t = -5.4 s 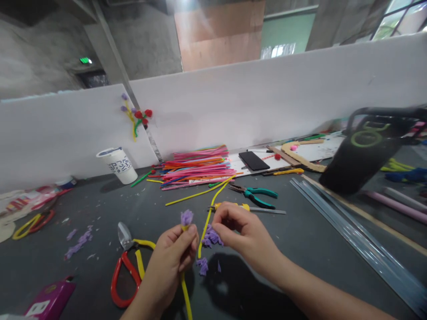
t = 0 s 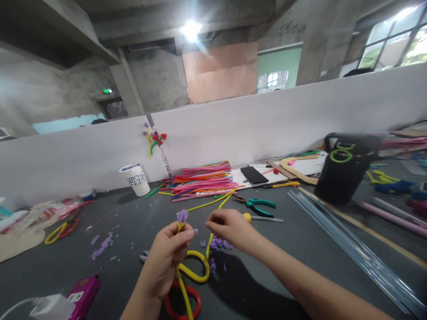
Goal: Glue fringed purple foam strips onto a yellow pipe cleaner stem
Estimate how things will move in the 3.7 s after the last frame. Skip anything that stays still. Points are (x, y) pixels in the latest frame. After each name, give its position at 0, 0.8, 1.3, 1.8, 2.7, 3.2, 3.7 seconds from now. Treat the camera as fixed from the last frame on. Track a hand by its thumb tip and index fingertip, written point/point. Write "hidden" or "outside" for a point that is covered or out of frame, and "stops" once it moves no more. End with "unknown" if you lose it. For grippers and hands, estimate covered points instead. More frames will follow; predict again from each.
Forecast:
yellow pipe cleaner stem with purple foam flower: (180, 229) (206, 226) (222, 230) stops
left hand: (196, 230)/(191, 236) (209, 223)/(216, 232) (223, 233)/(225, 241) (226, 234)/(225, 245) (224, 234)/(224, 246) unknown
right hand: (204, 226)/(205, 233) (230, 212)/(218, 213) (234, 219)/(233, 221) (233, 219)/(235, 223) (231, 224)/(232, 225) (232, 220)/(232, 222) (236, 224)/(233, 225)

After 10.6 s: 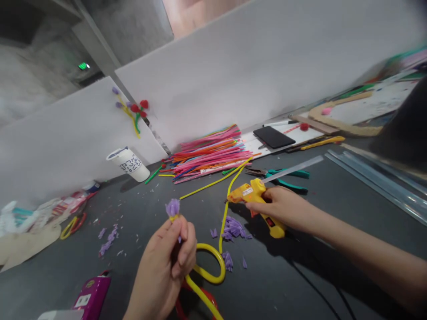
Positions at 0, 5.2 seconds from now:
yellow pipe cleaner stem with purple foam flower: (174, 220) (251, 264)
yellow hot glue gun: (254, 197) (282, 190)
right hand: (247, 203)/(262, 214) (265, 274)/(259, 262)

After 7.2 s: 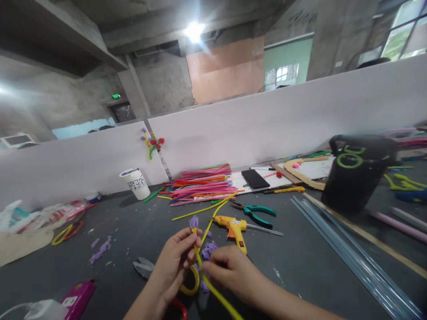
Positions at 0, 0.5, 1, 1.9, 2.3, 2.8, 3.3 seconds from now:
yellow pipe cleaner stem with purple foam flower: (195, 244) (187, 255) (168, 274) (172, 233) (176, 236) (176, 243) (184, 238)
yellow hot glue gun: (234, 228) (225, 225) (227, 228) (226, 251) (226, 251) (221, 222) (210, 211)
plain yellow pipe cleaner: (214, 214) (214, 214) (214, 214) (204, 213) (197, 212) stops
left hand: (200, 233)/(202, 233) (193, 246)/(197, 249) (178, 263)/(188, 258) (175, 226)/(179, 228) (178, 229)/(183, 228) (180, 231)/(182, 230) (184, 226)/(188, 230)
right hand: (204, 260)/(215, 279) (227, 235)/(231, 229) (231, 236)/(232, 227) unknown

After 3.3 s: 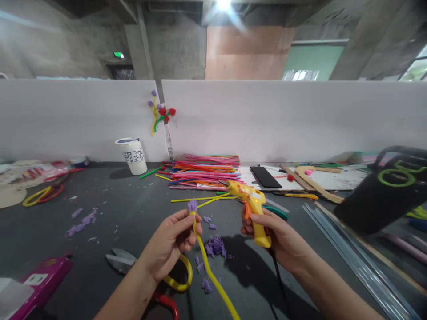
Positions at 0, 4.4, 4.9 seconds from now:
left hand: (198, 215)/(200, 220) (207, 231)/(197, 248) (207, 230)/(196, 248)

